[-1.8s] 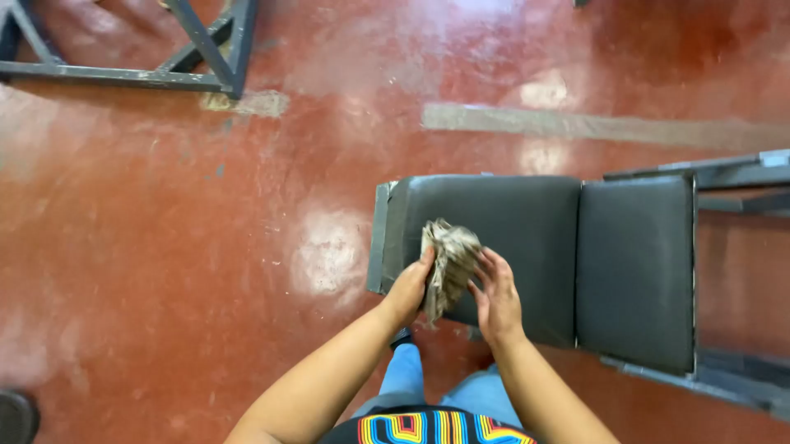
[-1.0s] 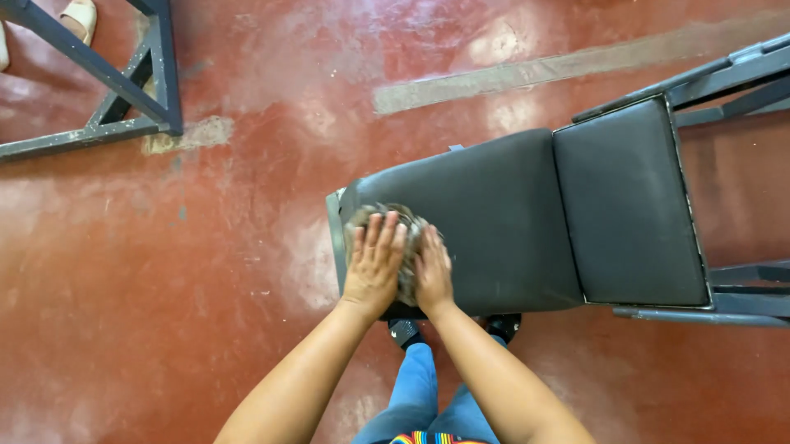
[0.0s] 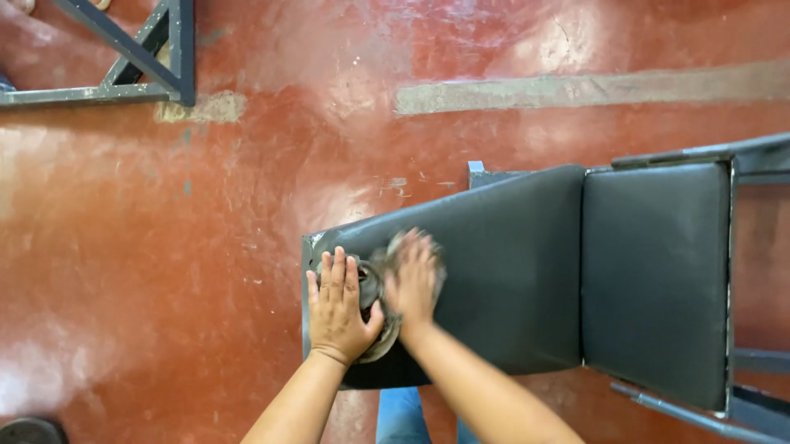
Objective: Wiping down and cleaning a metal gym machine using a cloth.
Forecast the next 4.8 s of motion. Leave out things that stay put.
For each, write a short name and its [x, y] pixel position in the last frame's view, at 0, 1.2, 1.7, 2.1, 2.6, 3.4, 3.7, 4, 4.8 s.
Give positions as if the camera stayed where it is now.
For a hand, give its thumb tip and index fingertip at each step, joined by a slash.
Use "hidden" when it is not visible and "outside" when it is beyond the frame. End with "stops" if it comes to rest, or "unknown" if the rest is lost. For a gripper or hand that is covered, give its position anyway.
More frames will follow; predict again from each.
beige cleaning cloth: [360, 308] [360, 307] [355, 310] [349, 294] [343, 268] [339, 275] [335, 268] [326, 266] [375, 252]
beige cloth with black side: [413, 269] [410, 224] [427, 304] [404, 323] [394, 292] [331, 349] [318, 292] [314, 317] [404, 321]
left hand: [377, 304]/[353, 257] [375, 303]/[367, 259] [373, 301]/[380, 279] [371, 293]/[376, 282] [353, 261]/[371, 243] [338, 268]/[359, 264] [343, 258]/[354, 259] [338, 261]/[348, 259] [399, 280]/[414, 246]
right hand: [385, 268]/[405, 241] [388, 230]/[388, 206] [410, 308]/[426, 282] [380, 312]/[409, 289] [367, 289]/[394, 248] [307, 347]/[308, 322] [295, 266]/[298, 253] [279, 299]/[288, 279] [389, 297]/[411, 294]

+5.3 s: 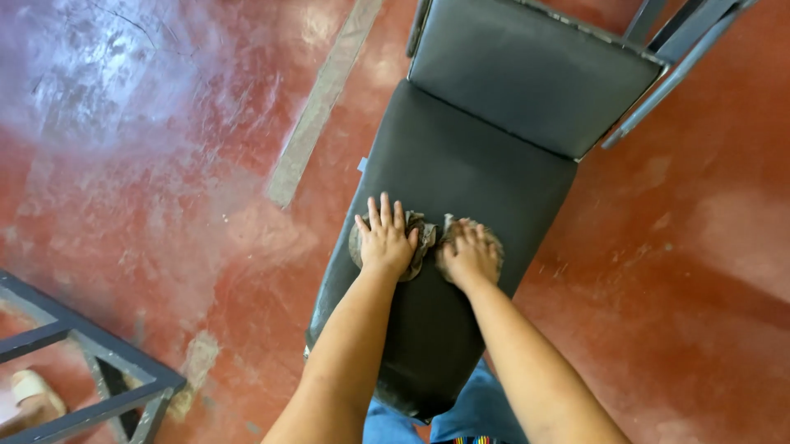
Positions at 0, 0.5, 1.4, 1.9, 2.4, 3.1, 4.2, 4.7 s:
beige cleaning cloth: [395, 244] [393, 243] [374, 292] [442, 219] [482, 175] [481, 164] [344, 275] [362, 232]
beige cloth with black side: [470, 249] [408, 340] [451, 288] [501, 226] [531, 187] [539, 175] [411, 286] [410, 259]
left hand: [417, 231]/[397, 205] [381, 344]/[392, 321] [415, 332]/[414, 280] [475, 246]/[470, 213] [507, 197]/[504, 174] [507, 184]/[503, 161] [359, 299]/[367, 266] [375, 244]/[385, 220]
right hand: [446, 247]/[456, 228] [408, 319]/[400, 312] [425, 300]/[434, 262] [479, 230]/[480, 208] [513, 185]/[515, 173] [525, 181]/[523, 166] [373, 296]/[381, 270] [377, 251]/[389, 235]

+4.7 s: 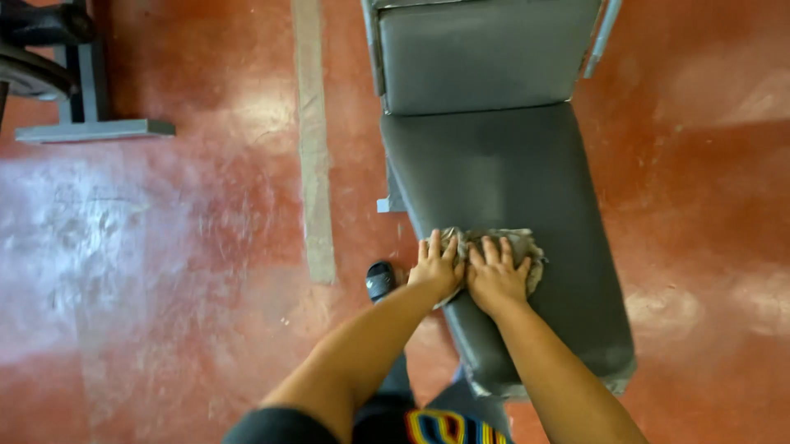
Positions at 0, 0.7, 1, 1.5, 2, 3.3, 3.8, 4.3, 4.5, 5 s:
beige cleaning cloth: [444, 261] [420, 249] [393, 185] [383, 136] [422, 183] [297, 135] outside outside outside outside
beige cloth with black side: [506, 259] [458, 234] [429, 162] [433, 124] [475, 172] [315, 138] [329, 8] outside [433, 4] [398, 38]
left hand: [462, 264]/[454, 241] [438, 249]/[425, 240] [404, 184]/[389, 170] [404, 133]/[395, 121] [446, 199]/[447, 181] [290, 106]/[323, 124] outside outside outside outside/[406, 6]
right hand: [475, 269]/[472, 250] [431, 246]/[426, 228] [402, 170]/[401, 160] [410, 131]/[413, 124] [457, 186]/[453, 172] [323, 113]/[313, 118] outside outside outside/[444, 3] [368, 14]/[394, 19]

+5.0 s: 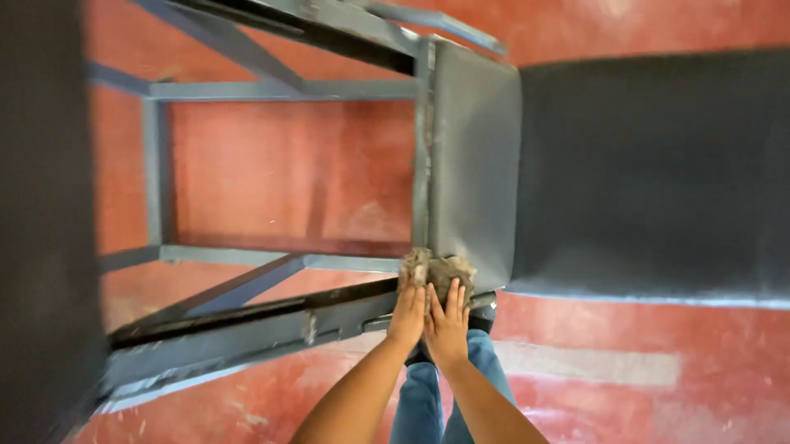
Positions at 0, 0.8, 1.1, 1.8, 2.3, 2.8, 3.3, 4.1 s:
beige cleaning cloth: [415, 271] [415, 108] [407, 110] [405, 132] [410, 116] [404, 117] [428, 102] [350, 307]
beige cloth with black side: [452, 281] [453, 128] [447, 123] [434, 75] [503, 188] [474, 128] [489, 283] [402, 353]
left hand: [420, 290]/[419, 269] [437, 129]/[415, 107] [428, 139]/[406, 112] [435, 155]/[401, 124] [433, 143]/[406, 110] [425, 145]/[401, 114] [439, 131]/[429, 101] [344, 330]/[347, 318]
right hand: [425, 315]/[432, 285] [429, 152]/[429, 129] [427, 149]/[424, 123] [404, 88]/[404, 63] [488, 193]/[500, 178] [450, 137]/[464, 114] [479, 278]/[497, 273] [415, 344]/[414, 339]

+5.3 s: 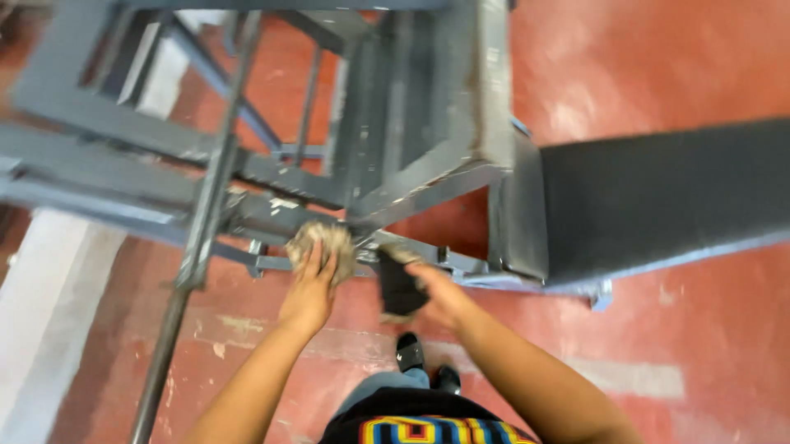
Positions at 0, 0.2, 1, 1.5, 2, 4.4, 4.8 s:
beige cleaning cloth: [321, 249] [335, 212] [357, 181] [316, 195] [339, 88] [431, 1] outside
beige cloth with black side: [400, 284] [424, 245] [411, 165] [341, 223] [331, 148] [414, 168] [421, 140]
left hand: [329, 290]/[334, 254] [347, 260]/[331, 208] [356, 191]/[357, 187] [320, 205]/[320, 193] [328, 94]/[352, 82] [404, 159]/[432, 147] [434, 210]/[457, 171]
right hand: [409, 252]/[418, 264] [426, 255]/[426, 223] [370, 182]/[376, 164] [349, 218]/[311, 171] [356, 109]/[322, 91] [446, 14]/outside outside

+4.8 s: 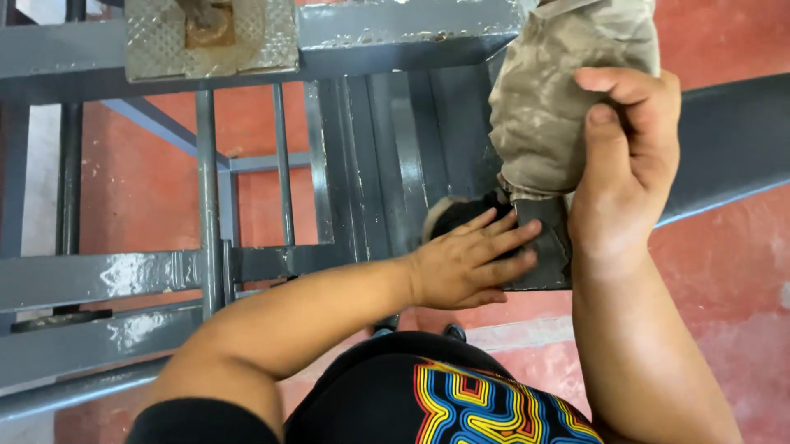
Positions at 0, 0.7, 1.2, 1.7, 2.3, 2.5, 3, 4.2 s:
beige cleaning cloth: [568, 99] [506, 138] [469, 181] [366, 190] [309, 51] [319, 4] [331, 10] [399, 142]
beige cloth with black side: [467, 220] [477, 259] [391, 283] [364, 253] [357, 182] [348, 175] [364, 191] hidden
left hand: [498, 298]/[525, 260] [505, 283]/[512, 246] [416, 291]/[403, 262] [391, 263]/[390, 240] [357, 186]/[358, 180] [370, 190]/[369, 166] [388, 206]/[375, 171] [442, 171]/[418, 151]
right hand: [593, 117]/[581, 85] [531, 150]/[511, 136] [499, 185]/[472, 183] [397, 186]/[346, 169] [359, 41]/outside [372, 12]/outside [353, 66]/outside [396, 139]/[399, 121]

